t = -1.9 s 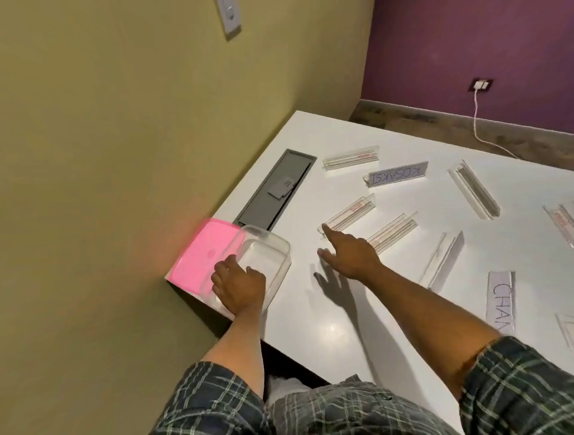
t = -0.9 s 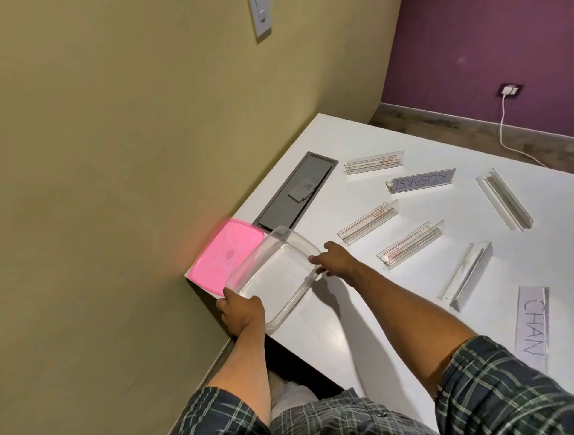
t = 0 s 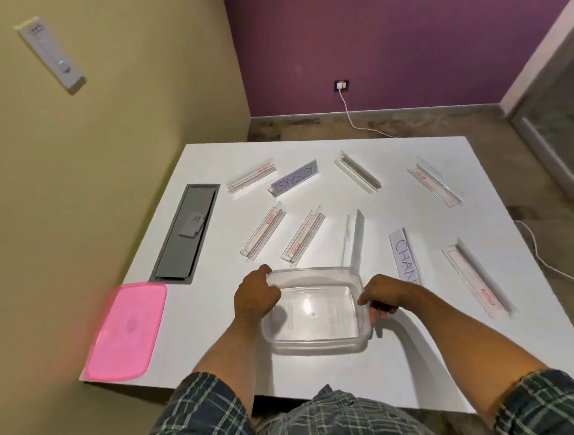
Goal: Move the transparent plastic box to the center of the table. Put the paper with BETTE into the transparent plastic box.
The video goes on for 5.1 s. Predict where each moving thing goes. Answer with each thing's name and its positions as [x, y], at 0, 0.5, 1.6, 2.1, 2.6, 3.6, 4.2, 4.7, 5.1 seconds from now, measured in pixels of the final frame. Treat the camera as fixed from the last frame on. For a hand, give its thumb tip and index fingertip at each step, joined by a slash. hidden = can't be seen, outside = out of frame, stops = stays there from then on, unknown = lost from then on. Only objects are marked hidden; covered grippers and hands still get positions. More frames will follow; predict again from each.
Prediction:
transparent plastic box: [316, 309] [340, 324] stops
BUTTER (BETTE) name card holder: [353, 239] [353, 239] [353, 239] [353, 239] [354, 241] [354, 242] [338, 256] [331, 286] [335, 304]
left hand: [273, 289]/[274, 276] [291, 286]/[291, 284] [332, 270]/[329, 270] [350, 265]/[340, 266] [354, 261]/[345, 266] [320, 246]/[326, 240] [298, 256]/[302, 253] [290, 282]/[296, 281] [308, 302]/[293, 290]
right hand: [365, 306]/[374, 308] [385, 325]/[398, 328] [383, 278]/[392, 284] [372, 236]/[378, 224] [361, 210]/[359, 197] [377, 231]/[387, 227] [367, 272]/[372, 250] [366, 305]/[372, 277] [369, 322]/[373, 297]

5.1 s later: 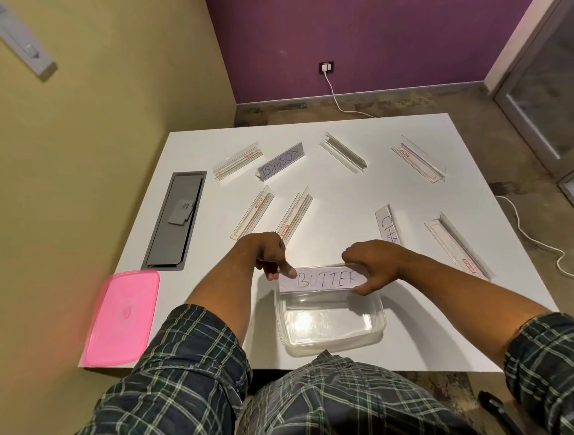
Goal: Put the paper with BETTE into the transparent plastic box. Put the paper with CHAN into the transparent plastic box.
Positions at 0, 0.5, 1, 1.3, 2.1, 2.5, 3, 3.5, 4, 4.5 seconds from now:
BUTTER (BETTE) name card holder: [323, 279] [324, 288] [320, 278] [320, 279] [335, 277] [319, 270] stops
CHAN / TIGER name card holder: [389, 228] [389, 228] [389, 228] [389, 228] [389, 228] [389, 228] [406, 226] [401, 209] [376, 211] [323, 268]
left hand: [296, 278]/[281, 267] [292, 287]/[287, 281] [293, 273]/[293, 264] [291, 272]/[296, 265] [324, 250]/[316, 258] [373, 234]/[373, 241] [399, 271]/[391, 268] [407, 229]/[395, 233] [359, 218]/[353, 224] [310, 261]/[310, 265]
right hand: [354, 293]/[357, 269] [355, 290]/[353, 274] [348, 282]/[343, 267] [351, 272]/[342, 268] [342, 266]/[348, 264] [413, 253]/[416, 235] [411, 269]/[410, 256] [414, 240]/[413, 241] [369, 235]/[371, 217] [339, 290]/[335, 269]

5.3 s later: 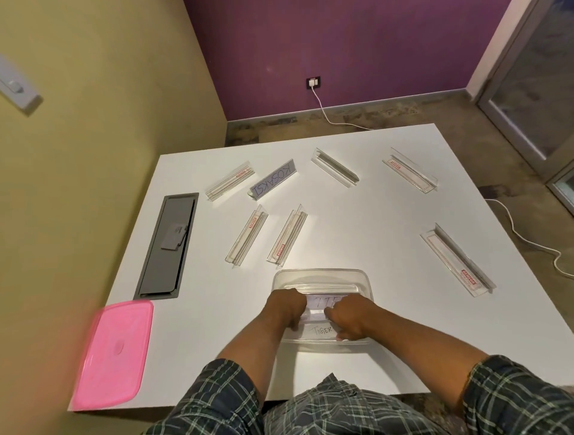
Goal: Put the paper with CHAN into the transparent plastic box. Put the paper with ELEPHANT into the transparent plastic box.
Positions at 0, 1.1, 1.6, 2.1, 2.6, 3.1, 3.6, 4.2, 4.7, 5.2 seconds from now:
ELEPHANT name card holder: [287, 236] [287, 236] [288, 232] [289, 231] [300, 225] [316, 246] [325, 281] [321, 296] stops
left hand: [293, 329]/[293, 313] [279, 251]/[273, 268] [279, 257]/[275, 258] [266, 245]/[271, 249] [263, 227]/[274, 226] [278, 244]/[285, 246] [309, 282]/[291, 277] [281, 290]/[285, 291] [284, 291]/[286, 289] [298, 292]/[290, 290]
right hand: [341, 333]/[338, 314] [316, 242]/[320, 241] [306, 234]/[309, 214] [303, 219]/[306, 195] [328, 226]/[315, 191] [342, 256]/[341, 235] [351, 293]/[351, 275] [347, 304]/[346, 283] [356, 287]/[352, 289] [351, 291]/[349, 290]

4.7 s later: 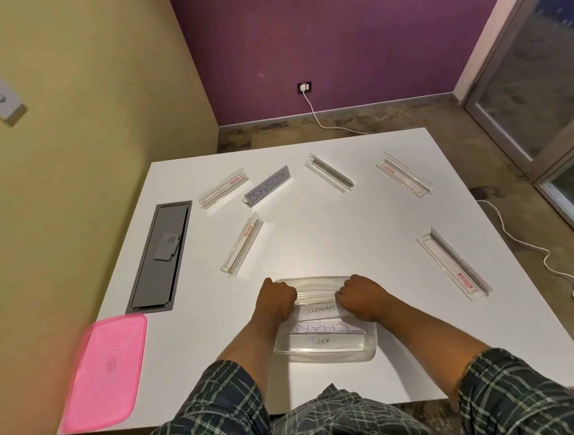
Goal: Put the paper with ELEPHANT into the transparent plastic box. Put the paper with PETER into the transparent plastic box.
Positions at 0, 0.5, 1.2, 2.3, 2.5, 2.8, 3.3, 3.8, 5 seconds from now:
PETER / ALPHA name card holder: [453, 264] [453, 264] [453, 264] [457, 262] [451, 257] [418, 236] [349, 237] [275, 268] [312, 294]
left hand: [282, 300]/[283, 299] [296, 302]/[287, 299] [377, 262]/[367, 261] [445, 231]/[430, 230] [426, 223]/[420, 227] [381, 228]/[380, 221] [305, 249]/[317, 237] [262, 256]/[274, 252] [306, 269]/[313, 273]
right hand: [355, 295]/[351, 297] [349, 299]/[347, 298] [431, 275]/[429, 276] [478, 276]/[480, 291] [472, 273]/[477, 284] [450, 252]/[461, 255] [383, 237]/[390, 233] [321, 261]/[312, 234] [322, 295]/[313, 270]

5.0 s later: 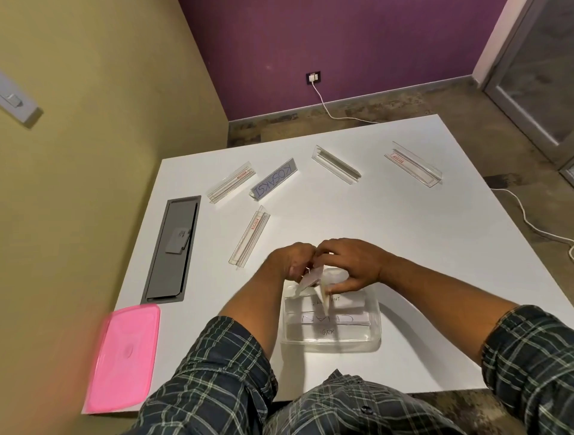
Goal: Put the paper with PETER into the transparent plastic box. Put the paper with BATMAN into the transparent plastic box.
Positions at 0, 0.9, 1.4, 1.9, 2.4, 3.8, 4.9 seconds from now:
PETER / ALPHA name card holder: [316, 285] [329, 314] [325, 323] [324, 326] [330, 325] stops
BATMAN name card holder: [249, 237] [249, 237] [249, 237] [249, 237] [249, 237] [251, 230] [326, 282]
left hand: [310, 261]/[316, 265] [292, 316]/[296, 309] [290, 323]/[290, 310] [297, 326]/[291, 313] [269, 251]/[262, 259] [223, 238]/[226, 247] [312, 269]/[288, 279]
right hand: [325, 287]/[315, 262] [356, 322]/[349, 294] [356, 334]/[339, 307] [345, 335]/[337, 310] [282, 227]/[289, 223] [274, 221]/[263, 195] [357, 294]/[363, 271]

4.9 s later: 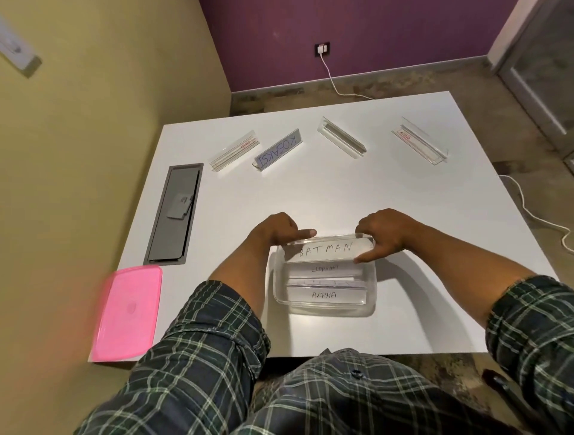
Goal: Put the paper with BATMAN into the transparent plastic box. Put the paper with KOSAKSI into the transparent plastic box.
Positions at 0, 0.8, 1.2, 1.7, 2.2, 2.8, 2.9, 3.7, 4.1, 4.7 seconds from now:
BATMAN name card holder: [326, 248] [324, 265] [323, 267] [321, 269] [321, 267] stops
KOSAKSI name card holder: [277, 150] [277, 150] [277, 150] [277, 150] [277, 150] [277, 150] [277, 150] [280, 150] [284, 156] [300, 193]
left hand: [314, 235]/[290, 244] [289, 264]/[288, 255] [284, 259]/[286, 254] [284, 262]/[287, 255] [299, 261]/[287, 256] [268, 178]/[265, 185] [261, 169]/[261, 172] [260, 163]/[262, 163] [255, 168]/[262, 165] [263, 203]/[275, 201]
right hand: [356, 260]/[363, 240] [352, 275]/[360, 254] [352, 275]/[359, 260] [355, 266]/[358, 262] [347, 261]/[357, 259] [302, 178]/[310, 166] [297, 165]/[306, 147] [282, 156]/[298, 131] [296, 162]/[310, 131] [337, 190]/[328, 170]

